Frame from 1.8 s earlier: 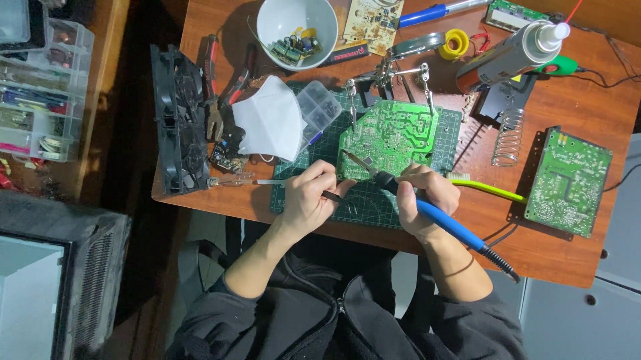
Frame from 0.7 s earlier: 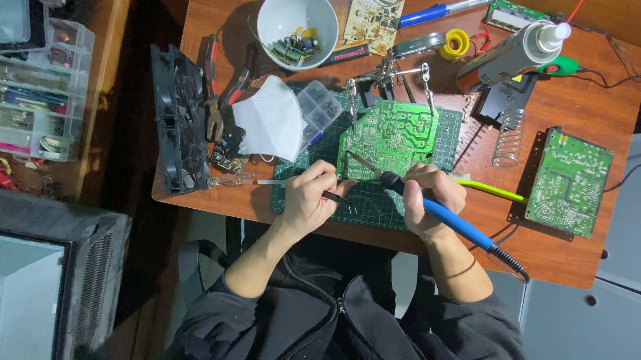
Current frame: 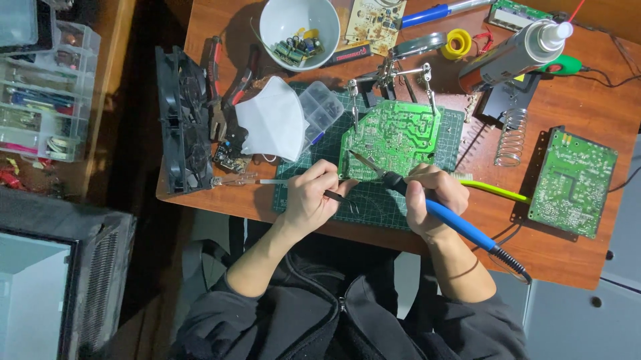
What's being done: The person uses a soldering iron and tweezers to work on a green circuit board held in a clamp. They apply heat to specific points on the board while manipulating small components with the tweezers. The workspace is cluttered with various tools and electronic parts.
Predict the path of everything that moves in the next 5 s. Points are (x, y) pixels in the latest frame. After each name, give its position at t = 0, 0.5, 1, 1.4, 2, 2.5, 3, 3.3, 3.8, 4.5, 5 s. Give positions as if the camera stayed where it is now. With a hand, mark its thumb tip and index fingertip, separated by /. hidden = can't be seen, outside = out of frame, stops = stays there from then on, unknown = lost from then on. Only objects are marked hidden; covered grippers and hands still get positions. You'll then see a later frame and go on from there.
right hand: (410, 180)/(406, 189) (411, 181)/(409, 192) (414, 181)/(411, 191) (417, 182)/(414, 192) (413, 181)/(410, 191) (412, 183)/(408, 191) (412, 182)/(410, 191) (411, 182)/(408, 191) (412, 181)/(409, 191) (415, 184)/(412, 189) (429, 186)/(424, 191)

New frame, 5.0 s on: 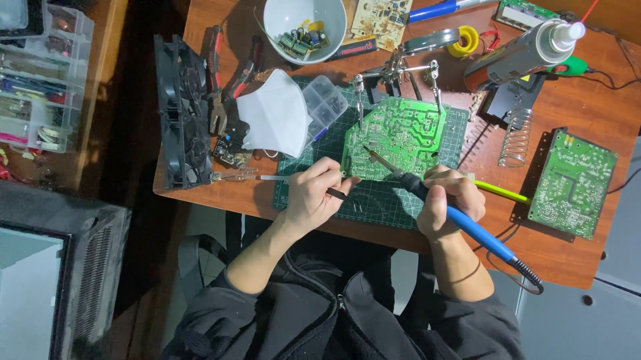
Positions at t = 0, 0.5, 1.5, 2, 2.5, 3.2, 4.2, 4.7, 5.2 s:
right hand: (435, 186)/(429, 190) (436, 190)/(429, 195) (428, 185)/(422, 191) (424, 185)/(418, 192) stops

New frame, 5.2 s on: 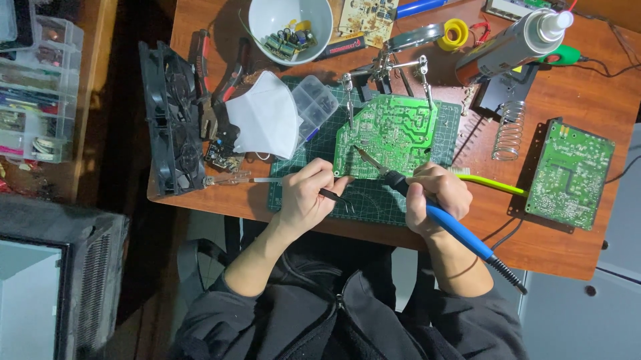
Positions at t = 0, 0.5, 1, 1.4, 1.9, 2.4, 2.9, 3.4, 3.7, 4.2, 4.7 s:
blue-handled soldering iron: (439, 214) (438, 214) (457, 217) (483, 221) (483, 230) (487, 224) (483, 220) (495, 217) (503, 221) (507, 221) (500, 222)
black tweezers: (330, 195) (330, 195) (326, 201) (320, 205) (309, 197) (312, 181) (327, 179) (327, 176) (342, 183) (333, 184) (331, 183)
left hand: (347, 176)/(322, 197) (348, 176)/(322, 197) (345, 176)/(317, 200) (345, 180)/(312, 205) (338, 179)/(314, 187) (341, 186)/(321, 176) (337, 181)/(335, 177) (346, 176)/(341, 159) (355, 180)/(355, 172) (346, 171)/(349, 170) (343, 172)/(346, 172)
right hand: (412, 184)/(407, 187) (414, 183)/(407, 186) (452, 194)/(441, 190) (472, 194)/(461, 194) (473, 202)/(461, 201) (478, 200)/(465, 197) (476, 194)/(464, 193) (497, 195)/(481, 192) (504, 195)/(489, 194) (511, 194)/(497, 195) (503, 197)/(487, 196)

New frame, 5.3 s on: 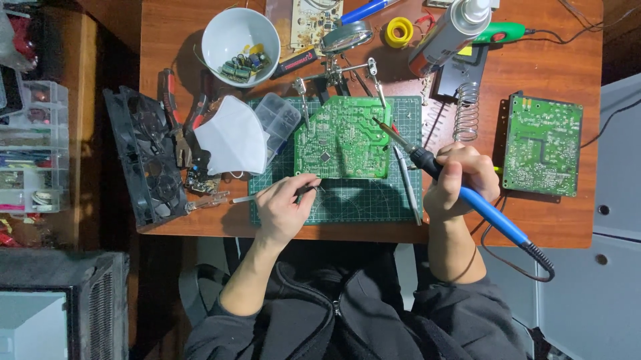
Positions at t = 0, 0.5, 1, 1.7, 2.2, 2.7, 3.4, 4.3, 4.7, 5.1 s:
blue-handled soldering iron: (465, 194) (452, 185) (445, 183) (444, 183) (442, 183) (442, 185) (442, 185) (447, 188) (444, 186) (441, 186)
black tweezers: (304, 189) (321, 181) (325, 178) stops
left hand: (315, 179)/(315, 179) (333, 186)/(324, 170) (329, 183)/(333, 171) stops
right hand: (451, 162)/(445, 167) (431, 151)/(427, 158) (425, 148)/(422, 156) (422, 149)/(419, 155) (422, 148)/(421, 156) (421, 152)/(420, 163) (422, 149)/(420, 158) (428, 152)/(425, 161) (424, 153)/(422, 161) (422, 153)/(420, 161)

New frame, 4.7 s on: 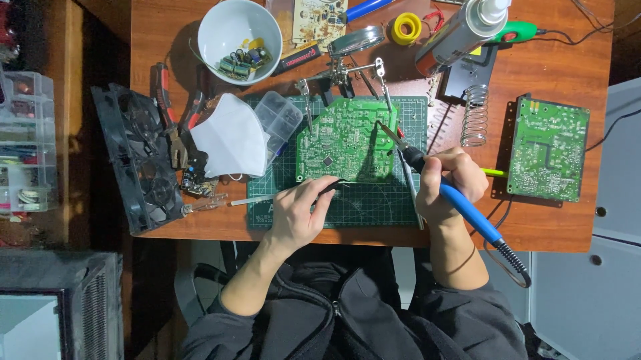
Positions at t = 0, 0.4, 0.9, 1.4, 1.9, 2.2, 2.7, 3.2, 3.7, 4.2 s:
blue-handled soldering iron: (451, 194) (447, 193) (453, 193) (451, 193) (453, 193) (461, 197) (462, 209) (455, 204) stops
right hand: (431, 159)/(428, 167) (428, 159)/(426, 166) (433, 159)/(429, 167) (433, 160)/(431, 168) (432, 158)/(430, 169) (446, 159)/(441, 168) (447, 173)/(440, 181) (442, 171)/(437, 179) stops

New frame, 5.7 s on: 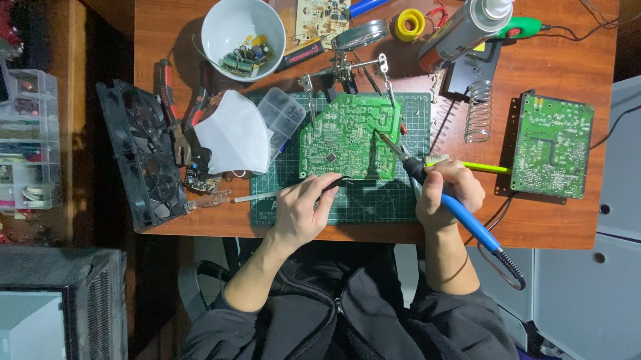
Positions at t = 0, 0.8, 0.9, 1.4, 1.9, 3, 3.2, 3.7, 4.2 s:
blue-handled soldering iron: (449, 202) (466, 208) (452, 187) (444, 179) (435, 180) stops
black tweezers: (335, 184) (326, 201) (326, 199) (334, 193) (337, 191) stops
left hand: (334, 187)/(341, 177) (335, 186)/(341, 184) (335, 186)/(341, 183) (347, 197)/(344, 177) stops
right hand: (431, 172)/(428, 175) (434, 165)/(435, 169) (425, 151)/(425, 155) (416, 144)/(412, 152) stops

